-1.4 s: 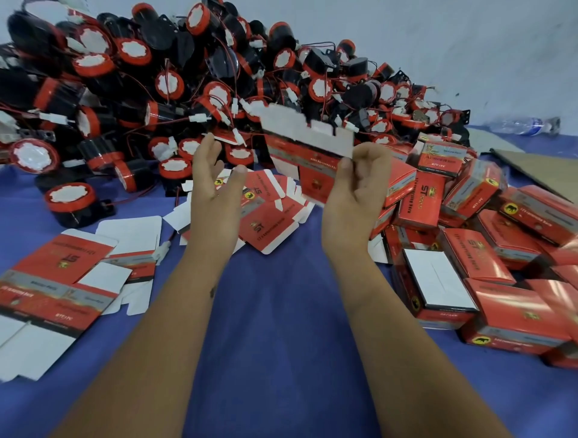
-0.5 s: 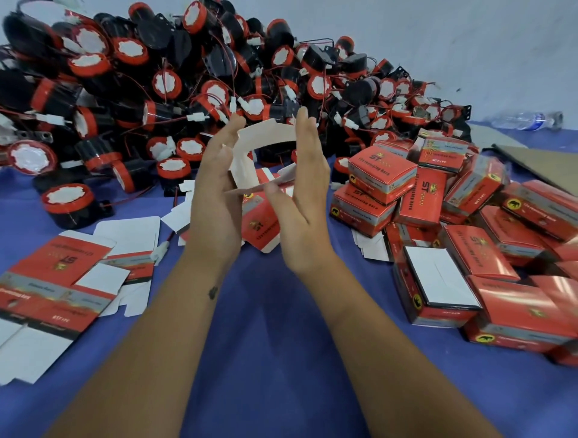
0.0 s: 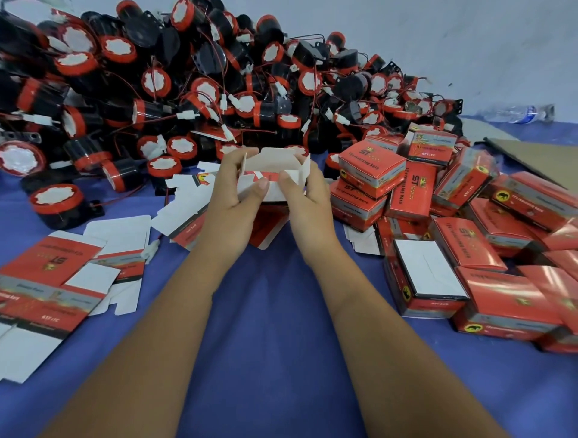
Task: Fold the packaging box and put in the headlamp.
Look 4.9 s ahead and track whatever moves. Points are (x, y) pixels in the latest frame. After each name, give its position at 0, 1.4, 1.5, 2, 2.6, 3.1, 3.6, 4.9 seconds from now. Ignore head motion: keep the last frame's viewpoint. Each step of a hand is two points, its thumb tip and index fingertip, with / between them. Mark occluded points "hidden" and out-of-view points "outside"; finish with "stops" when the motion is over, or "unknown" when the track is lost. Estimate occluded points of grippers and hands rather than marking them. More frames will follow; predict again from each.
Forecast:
red packaging box: (274, 176) (267, 193) (268, 194) (261, 192) (278, 178) (201, 159) (220, 166) (250, 180)
black and red headlamp: (296, 152) (296, 152) (296, 152) (296, 152) (296, 152) (296, 152) (294, 156) (268, 175)
left hand: (266, 179)/(262, 150) (248, 198)/(270, 187) (258, 197)/(274, 181) (255, 190)/(249, 157) (264, 171)/(231, 136) (226, 164)/(193, 164) (244, 171)/(211, 165) (262, 201)/(249, 169)
right hand: (280, 174)/(284, 152) (273, 189)/(268, 163) (268, 192)/(267, 166) (268, 184)/(269, 168) (289, 175)/(289, 152) (279, 189)/(297, 157) (283, 161)/(316, 138) (258, 185)/(274, 161)

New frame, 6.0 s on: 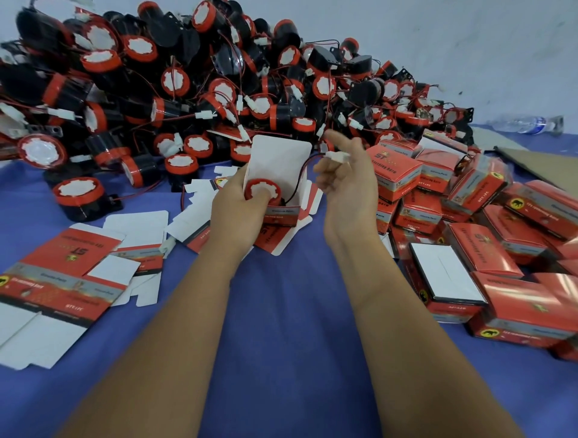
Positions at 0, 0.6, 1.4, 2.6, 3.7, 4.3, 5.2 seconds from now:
left hand: (262, 184)/(262, 163) (276, 186)/(273, 170) (270, 185)/(261, 171) (271, 203)/(269, 175) (274, 189)/(265, 160) (285, 213)/(271, 158) (269, 206)/(267, 195)
right hand: (346, 142)/(321, 136) (290, 174)/(285, 177) (296, 196)/(303, 174) (284, 207)/(287, 177) (296, 189)/(294, 174) (307, 178)/(305, 169) (306, 197)/(295, 187)

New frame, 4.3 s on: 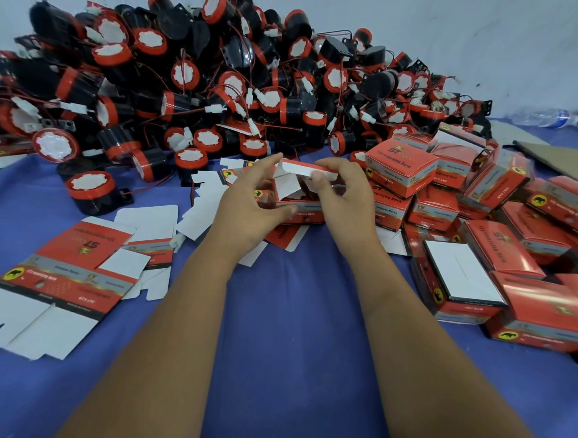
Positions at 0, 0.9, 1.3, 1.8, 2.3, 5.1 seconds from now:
red packaging box: (300, 192) (293, 188) (291, 186) (318, 152) (486, 140) (486, 140)
red packaging box: (284, 236) (284, 236) (284, 236) (284, 236) (279, 208) (291, 191)
left hand: (295, 208)/(281, 152) (279, 201)/(277, 190) (276, 199)/(273, 198) (263, 184)/(269, 169) (246, 177)/(257, 175) unknown
right hand: (317, 173)/(316, 163) (317, 192)/(305, 182) (308, 203)/(302, 197) (316, 168)/(335, 150) (344, 165)/(343, 142) (299, 181)/(289, 168)

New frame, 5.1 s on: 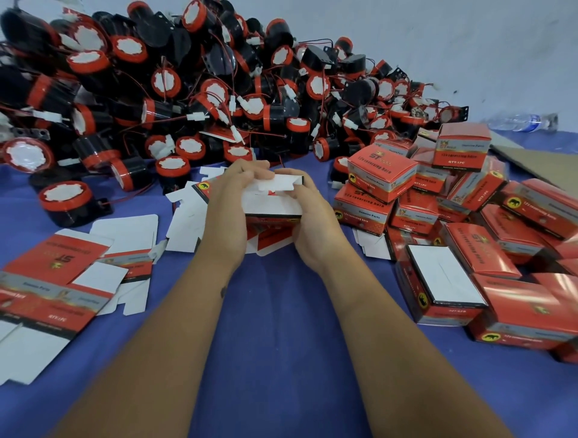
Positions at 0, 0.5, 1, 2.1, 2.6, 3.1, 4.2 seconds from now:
red packaging box: (271, 199) (269, 190) (268, 166) (183, 125) (193, 134) (205, 149) (246, 161)
black and red headlamp: hidden hidden hidden (289, 115) (255, 184) (242, 190) (263, 171)
right hand: (282, 188)/(271, 175) (275, 190)/(276, 172) (314, 159)/(306, 125) (325, 126)/(303, 109) (276, 193)/(282, 153) (245, 203)/(254, 165) (259, 188)/(271, 156)

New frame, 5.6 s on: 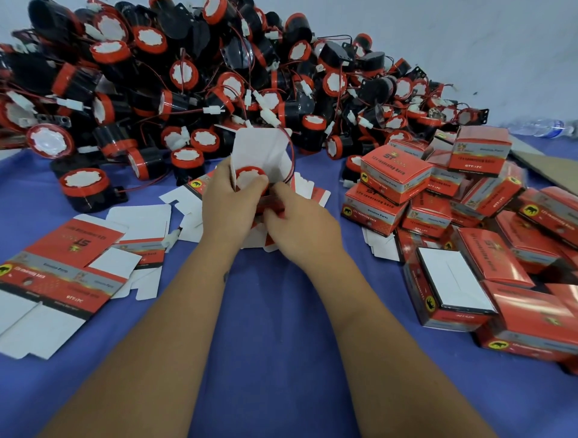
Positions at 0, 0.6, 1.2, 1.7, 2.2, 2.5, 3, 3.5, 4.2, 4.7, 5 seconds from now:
red packaging box: (262, 176) (284, 192) (283, 190) (282, 197) (282, 190) (283, 190) (284, 193) (284, 197) (282, 195) (281, 190) (279, 189)
black and red headlamp: (250, 178) (274, 192) (272, 191) (268, 193) (267, 191) (274, 194) hidden hidden hidden hidden hidden
left hand: (262, 175)/(253, 157) (296, 198)/(269, 160) (297, 186)/(277, 170) (282, 196)/(277, 173) (282, 186)/(268, 168) (272, 166)/(281, 173) (266, 187)/(279, 168) (269, 190)/(278, 171) (272, 191)/(275, 177) (271, 200)/(277, 187) (273, 199)/(280, 194)
right hand: (270, 205)/(263, 198) (310, 171)/(323, 148) (309, 176)/(295, 166) (300, 183)/(297, 171) (291, 190)/(289, 191) (288, 192)/(288, 173) (295, 190)/(314, 146) (283, 201)/(282, 181) (289, 193)/(290, 183) (292, 192)/(290, 191) (289, 203)/(285, 195)

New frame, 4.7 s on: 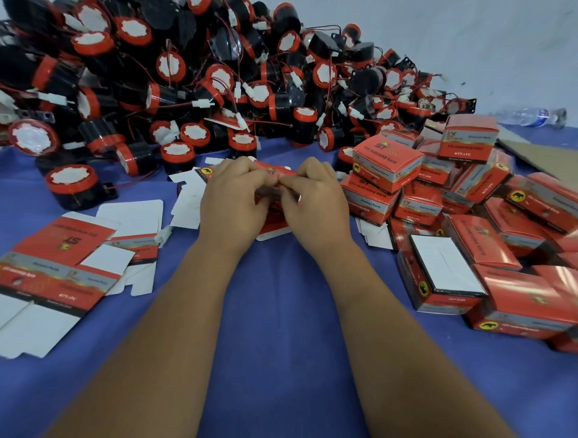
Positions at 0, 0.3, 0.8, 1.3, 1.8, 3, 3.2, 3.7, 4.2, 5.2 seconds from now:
red packaging box: (274, 182) (272, 182) (334, 115) (425, 126) stops
red packaging box: (201, 177) (201, 177) (201, 177) (238, 179) (223, 114) (250, 161) (256, 161) (258, 161) (309, 170) (273, 179)
left hand: (264, 193)/(270, 179) (266, 191)/(273, 186) (249, 181)/(253, 160) (269, 197)/(228, 162) (196, 130)/(211, 120) (206, 124)/(206, 103) (227, 129)/(219, 96) (264, 160)/(247, 125) (311, 198)/(303, 152) (258, 141)/(266, 153)
right hand: (285, 184)/(283, 183) (282, 195)/(278, 187) (330, 138)/(339, 119) (283, 184)/(281, 178) (254, 206)/(258, 161) (296, 174)/(295, 181) (294, 177)/(288, 176) (283, 179)/(286, 185) (350, 166)/(338, 182) (277, 164)/(277, 159)

